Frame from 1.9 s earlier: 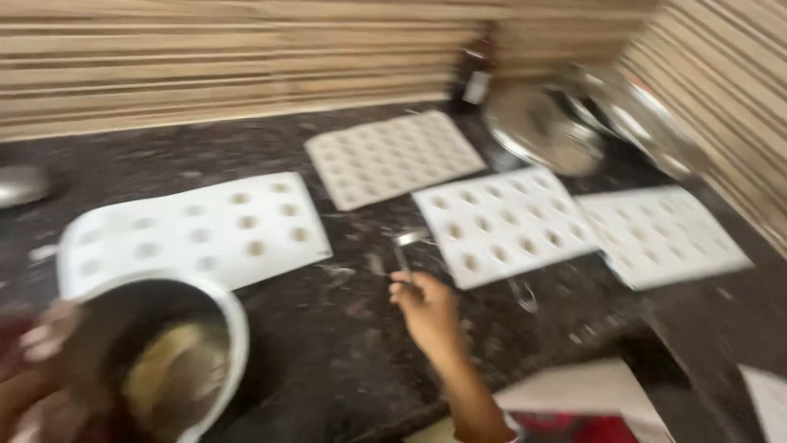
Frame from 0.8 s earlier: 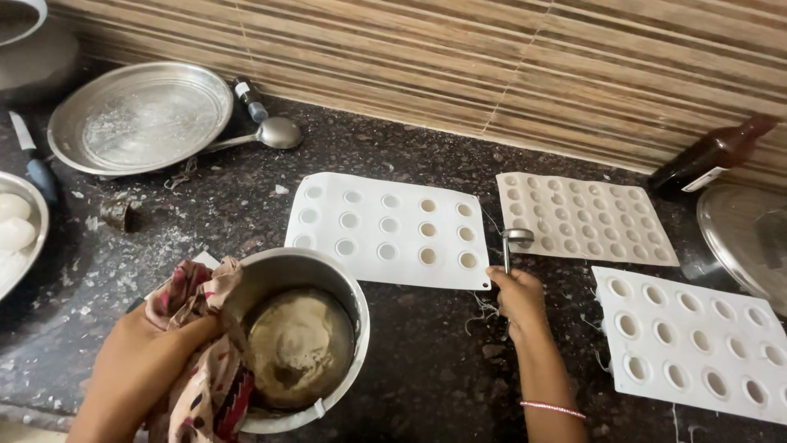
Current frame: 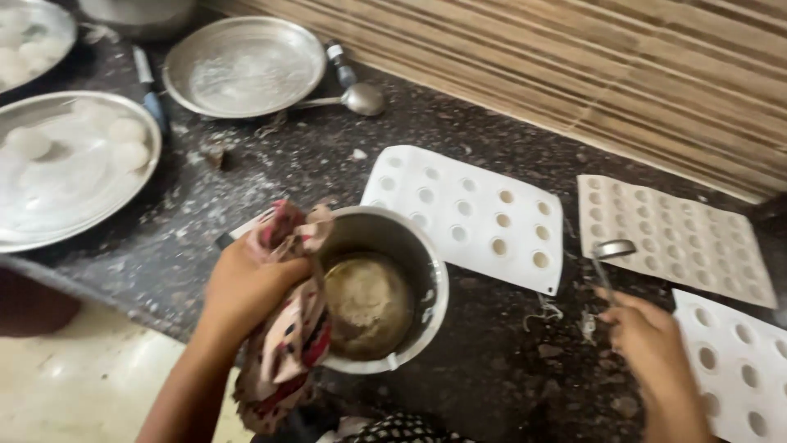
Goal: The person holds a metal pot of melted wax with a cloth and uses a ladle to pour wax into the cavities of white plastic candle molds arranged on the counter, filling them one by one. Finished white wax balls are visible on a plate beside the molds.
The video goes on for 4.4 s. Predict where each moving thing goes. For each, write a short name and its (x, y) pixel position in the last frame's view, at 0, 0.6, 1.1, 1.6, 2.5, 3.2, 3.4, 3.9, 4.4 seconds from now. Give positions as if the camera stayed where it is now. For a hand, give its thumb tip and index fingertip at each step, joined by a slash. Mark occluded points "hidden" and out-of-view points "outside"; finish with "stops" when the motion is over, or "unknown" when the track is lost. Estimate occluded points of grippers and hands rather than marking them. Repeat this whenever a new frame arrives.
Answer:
metal pot: (366, 289) (379, 301) (382, 309) (371, 307) (364, 306) (357, 297) (360, 290) (367, 281) (369, 274)
pink patterned cloth: (290, 317) (313, 307) (323, 308) (311, 314) (304, 314) (286, 311) (288, 308) (289, 309) (295, 303)
small steel ladle: (601, 268) (455, 293) (416, 284) (389, 310) (389, 272) (379, 262) (383, 259) (423, 219) (453, 210)
left hand: (305, 266)/(297, 244) (336, 264)/(322, 228) (347, 270)/(322, 235) (332, 272)/(307, 239) (324, 266)/(301, 234) (304, 256)/(281, 234) (302, 252)/(273, 233) (302, 241)/(276, 221) (307, 236)/(282, 219)
right hand: (621, 307)/(604, 294) (537, 342)/(520, 315) (444, 315)/(453, 298) (405, 305)/(411, 305) (385, 278)/(397, 280) (388, 250)/(401, 255) (397, 234)/(409, 243) (439, 176)/(455, 195) (471, 166)/(484, 183)

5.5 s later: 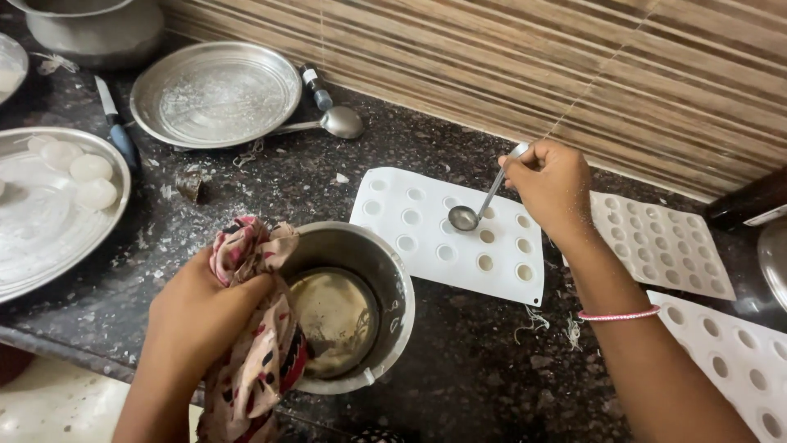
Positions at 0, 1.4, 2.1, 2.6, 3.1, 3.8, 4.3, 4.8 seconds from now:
metal pot: (334, 308) (340, 310) (339, 312) (339, 314) (340, 315) (334, 318) (343, 315) (341, 336)
pink patterned cloth: (256, 335) (266, 340) (265, 333) (265, 334) (268, 334) (263, 335) (272, 336) (280, 339)
small steel ladle: (489, 193) (476, 199) (469, 202) (464, 211) (461, 218) (479, 191) (459, 212) (357, 310)
left hand: (268, 283)/(241, 263) (276, 287)/(251, 264) (277, 283)/(255, 264) (277, 284)/(253, 269) (280, 283)/(254, 268) (277, 287)/(250, 272) (288, 281)/(267, 254) (303, 285)/(284, 252)
right hand: (503, 161)/(511, 170) (464, 169)/(480, 174) (451, 167)/(463, 169) (442, 167)/(452, 168) (429, 167)/(439, 165) (478, 150)/(486, 151) (495, 160)/(502, 172) (367, 323)/(370, 309)

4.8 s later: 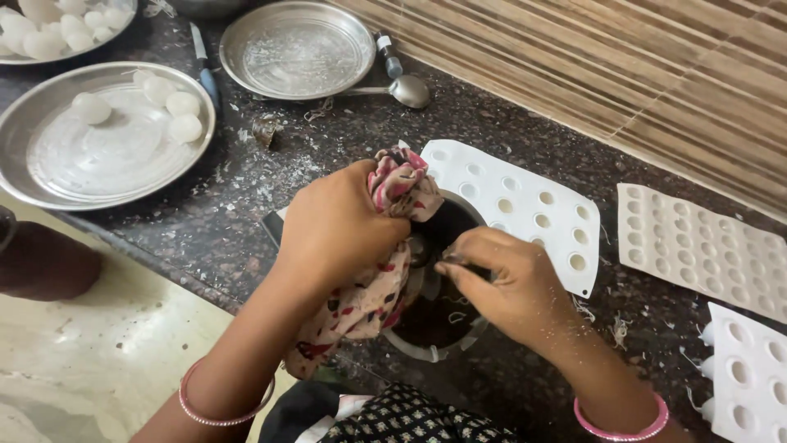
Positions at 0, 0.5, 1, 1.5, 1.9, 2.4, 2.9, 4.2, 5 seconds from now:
metal pot: (425, 278) (426, 273) (432, 262) (429, 254) (433, 246) (427, 255) (417, 259) stops
pink patterned cloth: (369, 271) (369, 266) (363, 265) (356, 263) (360, 257) (357, 278) (342, 285) stops
small steel ladle: (440, 258) (444, 260) (472, 233) (504, 204) (506, 194) (552, 169) (572, 193) (549, 215) (536, 212)
left hand: (399, 224)/(381, 192) (394, 216)/(376, 190) (391, 211)/(362, 193) (382, 200)/(350, 202) (376, 197)/(350, 201) (371, 208)/(346, 208) (359, 222)/(329, 207) stops
right hand: (449, 271)/(454, 260) (446, 265)/(454, 260) (482, 200)/(500, 209) (523, 161)/(535, 176) (533, 149)/(542, 162) (592, 111)/(596, 122) (602, 149)/(608, 161) (555, 175)/(568, 187) (530, 168)/(545, 174)

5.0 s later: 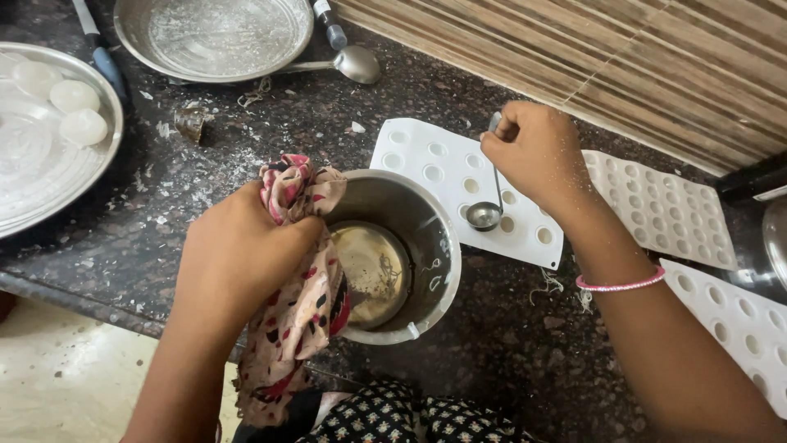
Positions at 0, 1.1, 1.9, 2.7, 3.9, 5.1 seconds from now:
metal pot: (375, 257) (378, 257) (371, 259) (365, 258) (359, 267) (394, 295)
pink patterned cloth: (299, 293) (298, 291) (290, 292) (291, 240) (290, 262) (334, 287)
small steel ladle: (496, 187) (485, 183) (535, 142) (508, 132) (473, 151) (410, 294)
left hand: (312, 224)/(274, 210) (311, 225)/(276, 214) (308, 227)/(276, 209) (303, 234)/(278, 206) (295, 235)/(259, 212) (364, 229)/(346, 210)
right hand: (486, 141)/(502, 146) (458, 130)/(470, 130) (577, 80)/(581, 92) (503, 80)/(519, 88) (431, 84)/(432, 81) (416, 301)/(425, 294)

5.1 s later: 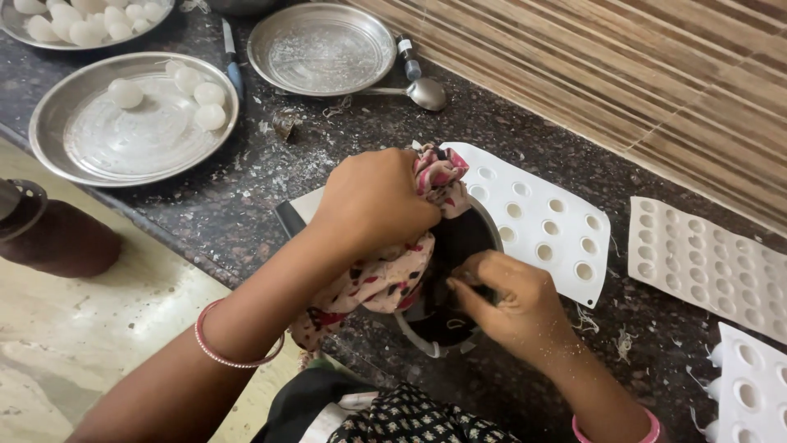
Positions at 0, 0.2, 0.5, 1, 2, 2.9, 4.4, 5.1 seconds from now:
metal pot: (438, 276) (440, 275) (442, 264) (429, 243) (408, 248) (407, 244) (404, 247) (433, 253)
pink patterned cloth: (387, 258) (388, 262) (377, 262) (358, 254) (347, 241) (348, 241) (346, 239) (367, 254)
small steel ladle: (453, 281) (460, 264) (480, 237) (517, 175) (529, 130) (512, 140) (505, 139) (472, 220)
left hand: (422, 211)/(409, 195) (421, 213)/(405, 201) (411, 207)/(387, 193) (376, 193)/(350, 186) (360, 203)/(340, 190) (363, 201)/(345, 181) (364, 204)/(345, 185) (400, 202)/(384, 173)
right hand: (456, 288)/(466, 282) (470, 260)/(482, 261) (498, 203)/(510, 210) (545, 119)/(555, 132) (541, 90)/(552, 100) (508, 100)/(521, 107) (495, 91)/(500, 92) (494, 208)/(503, 203)

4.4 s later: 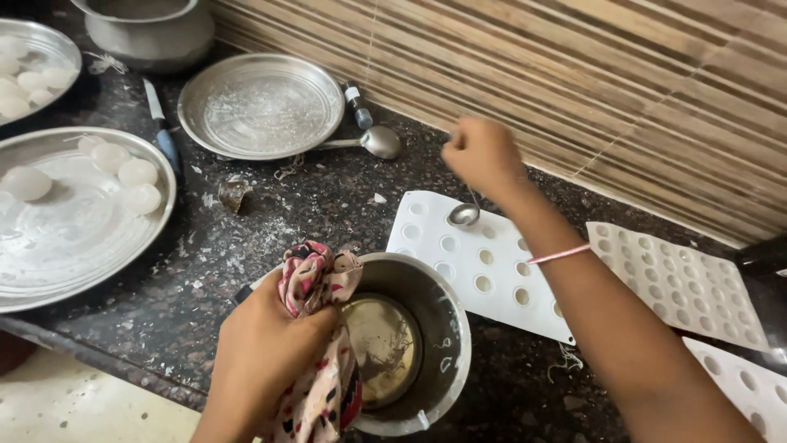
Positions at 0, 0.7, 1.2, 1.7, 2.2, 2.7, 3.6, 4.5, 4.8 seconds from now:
metal pot: (385, 343) (418, 351) (414, 363) (412, 348) (407, 330) (402, 328) (388, 340) stops
pink patterned cloth: (320, 347) (346, 364) (352, 366) (338, 363) (332, 357) (329, 356) (315, 362) stops
small steel ladle: (469, 194) (455, 314) (425, 349) (438, 323) (474, 272) (512, 222) (498, 215) (479, 217) (472, 220)
left hand: (335, 305)/(311, 280) (375, 304)/(352, 266) (383, 307)/(357, 278) (366, 304)/(346, 274) (350, 288)/(323, 268) (347, 290)/(331, 262) (328, 312)/(304, 286) stops
right hand: (452, 148)/(457, 149) (475, 300)/(484, 293) (428, 360)/(437, 345) (455, 292)/(464, 299) (498, 222)/(501, 227) (541, 173)/(544, 181) (504, 177)/(514, 188) (468, 183)/(475, 182) (449, 186)/(456, 182)

